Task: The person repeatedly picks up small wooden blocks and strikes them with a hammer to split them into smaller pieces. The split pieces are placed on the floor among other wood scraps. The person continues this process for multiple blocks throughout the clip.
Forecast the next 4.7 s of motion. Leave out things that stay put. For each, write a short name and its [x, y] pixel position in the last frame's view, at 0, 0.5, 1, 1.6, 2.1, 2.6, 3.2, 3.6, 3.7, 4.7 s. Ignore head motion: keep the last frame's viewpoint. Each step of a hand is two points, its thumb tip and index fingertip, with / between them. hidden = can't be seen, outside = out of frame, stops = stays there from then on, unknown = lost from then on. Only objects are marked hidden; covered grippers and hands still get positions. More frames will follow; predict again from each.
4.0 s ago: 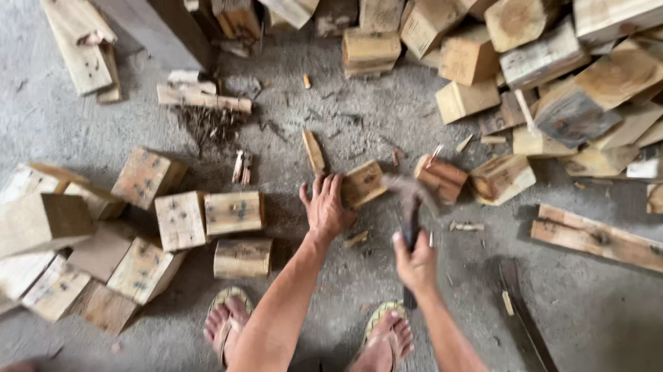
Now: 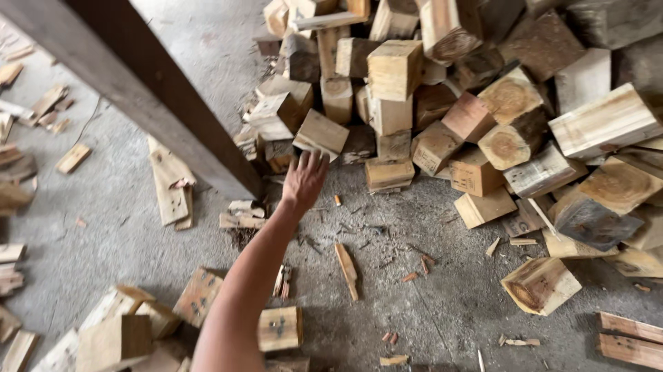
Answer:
claw hammer: hidden hidden hidden outside outside [515, 362] outside [516, 371] outside outside
pale wooden block with nail holes: [321, 134] [321, 151] [356, 221] [412, 323] [430, 316] [432, 316] [432, 312] stops
left hand: [319, 180]/[324, 152] [311, 160]/[322, 138] [358, 241]/[339, 209] [403, 358]/[407, 303] [424, 345]/[406, 295] [423, 345]/[407, 296] [425, 344]/[408, 296] [426, 342]/[408, 294] [425, 343]/[407, 295] [398, 297]/[420, 314]

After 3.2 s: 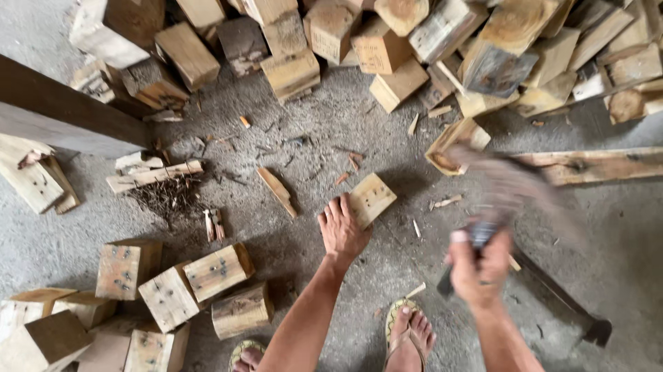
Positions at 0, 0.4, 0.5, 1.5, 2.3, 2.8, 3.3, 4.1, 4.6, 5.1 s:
claw hammer: [487, 222] [441, 224] [491, 216] [407, 277] [405, 270] [401, 271] [397, 273] [401, 284] [403, 290] [403, 296]
pale wooden block with nail holes: [368, 199] [368, 198] [368, 198] [363, 196] [262, 243] stops
weathered wooden block with splintered face: [291, 74] [291, 74] [291, 74] [291, 74] [291, 74] [290, 74] [334, 145] [341, 180] [350, 201] [351, 200]
left hand: [368, 228]/[343, 193] [368, 226]/[343, 191] [368, 227]/[343, 192] [332, 197]/[357, 205] [257, 264]/[241, 225] [288, 105]/[257, 56] [318, 173]/[323, 149] [347, 212]/[324, 181] [337, 230]/[358, 209] [357, 223]/[356, 207]
right hand: [458, 239]/[471, 233] [430, 239]/[437, 232] [451, 235]/[459, 231] [400, 298]/[399, 300] [396, 284]/[395, 282] unknown

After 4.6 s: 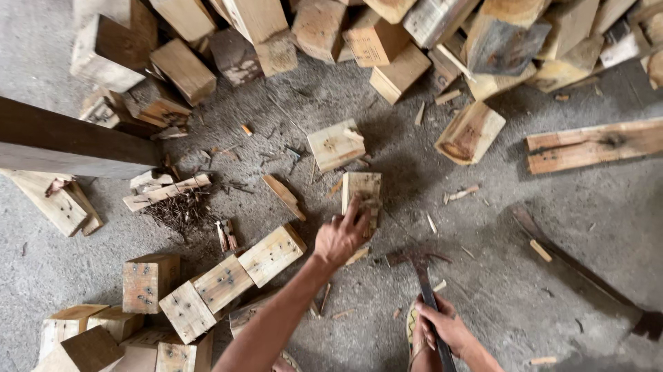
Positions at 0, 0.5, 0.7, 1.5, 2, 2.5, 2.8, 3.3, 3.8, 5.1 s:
claw hammer: [426, 286] [426, 292] [426, 287] [496, 256] [484, 234] [466, 235] [452, 234] [444, 228] [454, 214] [488, 216]
weathered wooden block with splintered face: [362, 198] [362, 197] [362, 194] [388, 207] [389, 208] [390, 207] [389, 205] stops
left hand: [352, 229]/[371, 206] [371, 221]/[369, 204] [375, 220]/[374, 204] [386, 229]/[367, 188] [390, 231]/[367, 189] [390, 228]/[367, 187] stops
right hand: [418, 304]/[415, 304] [417, 307]/[415, 306] [417, 305]/[416, 307] [473, 283]/[487, 279] [463, 254]/[474, 255] [448, 255]/[453, 253] [444, 247]/[449, 245] [446, 245]/[458, 238] [445, 233]/[449, 232] [470, 230]/[473, 213]

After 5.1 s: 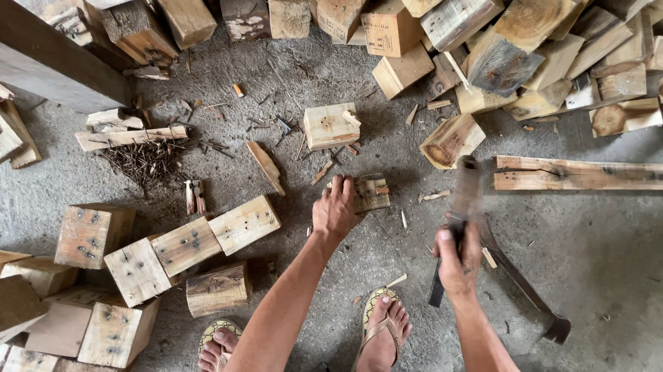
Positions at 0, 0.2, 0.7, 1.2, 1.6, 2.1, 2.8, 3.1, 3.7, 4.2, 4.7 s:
claw hammer: [458, 219] [485, 232] [445, 214] [415, 217] [406, 216] [441, 218] [427, 206] [426, 197] [444, 213] [439, 202] [441, 205]
right hand: [440, 230]/[445, 214] [441, 241]/[465, 227] [426, 221]/[437, 217] [408, 220]/[418, 216] [392, 222]/[405, 217] [428, 219]/[434, 213] [416, 208]/[419, 207] [418, 210]/[427, 203] [427, 211]/[429, 209] [431, 204]/[431, 207] [429, 212]/[432, 216]

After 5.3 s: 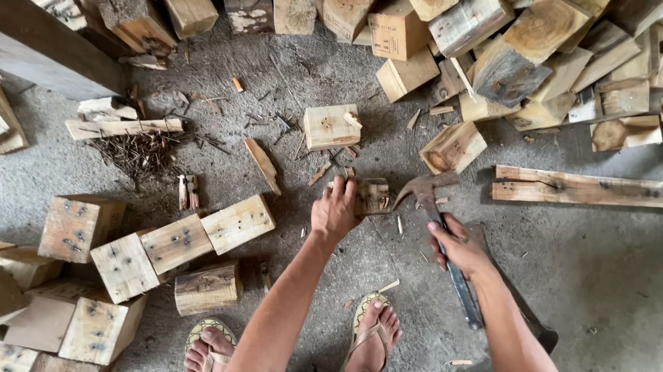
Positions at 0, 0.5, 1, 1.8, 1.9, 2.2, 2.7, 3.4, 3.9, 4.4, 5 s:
claw hammer: [437, 223] [440, 209] [451, 253] [440, 231] [520, 264] [425, 232] [446, 233] [427, 248] [433, 270] [429, 250] [467, 215]
weathered wooden block with splintered face: [367, 196] [367, 199] [369, 198] [371, 194] [371, 194] [371, 194] [371, 192] [360, 198] [370, 220] [361, 200] [362, 201]
left hand: [344, 206]/[348, 179] [351, 216]/[348, 184] [358, 217]/[351, 182] [360, 213]/[354, 177] [360, 216]/[352, 181] [364, 211]/[355, 180] [361, 211]/[353, 177] [348, 231]/[327, 175] [349, 242]/[373, 207] [362, 230]/[338, 188] [360, 234]/[338, 192]
right hand: [431, 216]/[428, 217] [430, 207]/[429, 210] [433, 276]/[425, 261] [426, 240]/[432, 239] [460, 261]/[469, 256] [412, 239]/[422, 241] [425, 237]/[433, 238] [411, 258]/[415, 263] [417, 274]/[420, 276] [418, 261]/[419, 252] [436, 220]/[435, 219]

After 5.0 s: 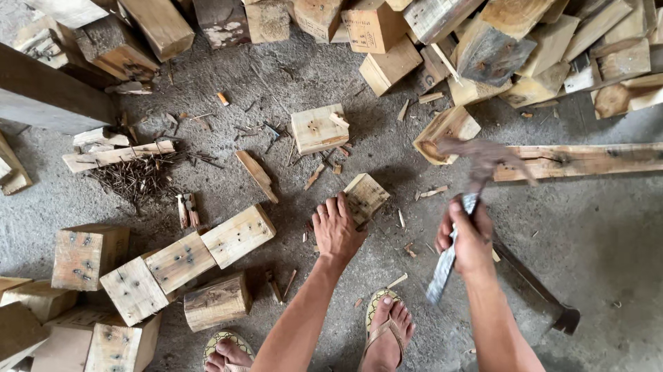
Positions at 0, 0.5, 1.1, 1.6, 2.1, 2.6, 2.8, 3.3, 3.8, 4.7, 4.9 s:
claw hammer: [468, 202] [454, 219] [421, 217] [437, 219] [455, 221] [465, 225] [432, 228] [430, 232] [416, 232] [427, 235] [431, 257]
weathered wooden block with splintered face: [363, 198] [362, 200] [362, 193] [364, 194] [365, 191] [365, 192] [365, 192] [367, 192] [366, 190] [371, 187] [349, 212]
left hand: [364, 231]/[337, 192] [365, 230]/[337, 193] [366, 229]/[336, 190] [368, 226]/[337, 188] [367, 225]/[339, 188] [369, 225]/[339, 186] [369, 228]/[340, 188] [369, 227]/[339, 186] [370, 224]/[341, 185] [370, 221]/[346, 183] [331, 234]/[327, 198]
right hand: [437, 209]/[437, 209] [426, 216]/[432, 215] [408, 225]/[412, 227] [419, 232]/[422, 230] [435, 235]/[442, 232] [441, 233]/[448, 235] [420, 228]/[425, 235] [421, 235]/[423, 233] [404, 237]/[414, 239] [413, 242]/[420, 244] [419, 262]/[425, 268]

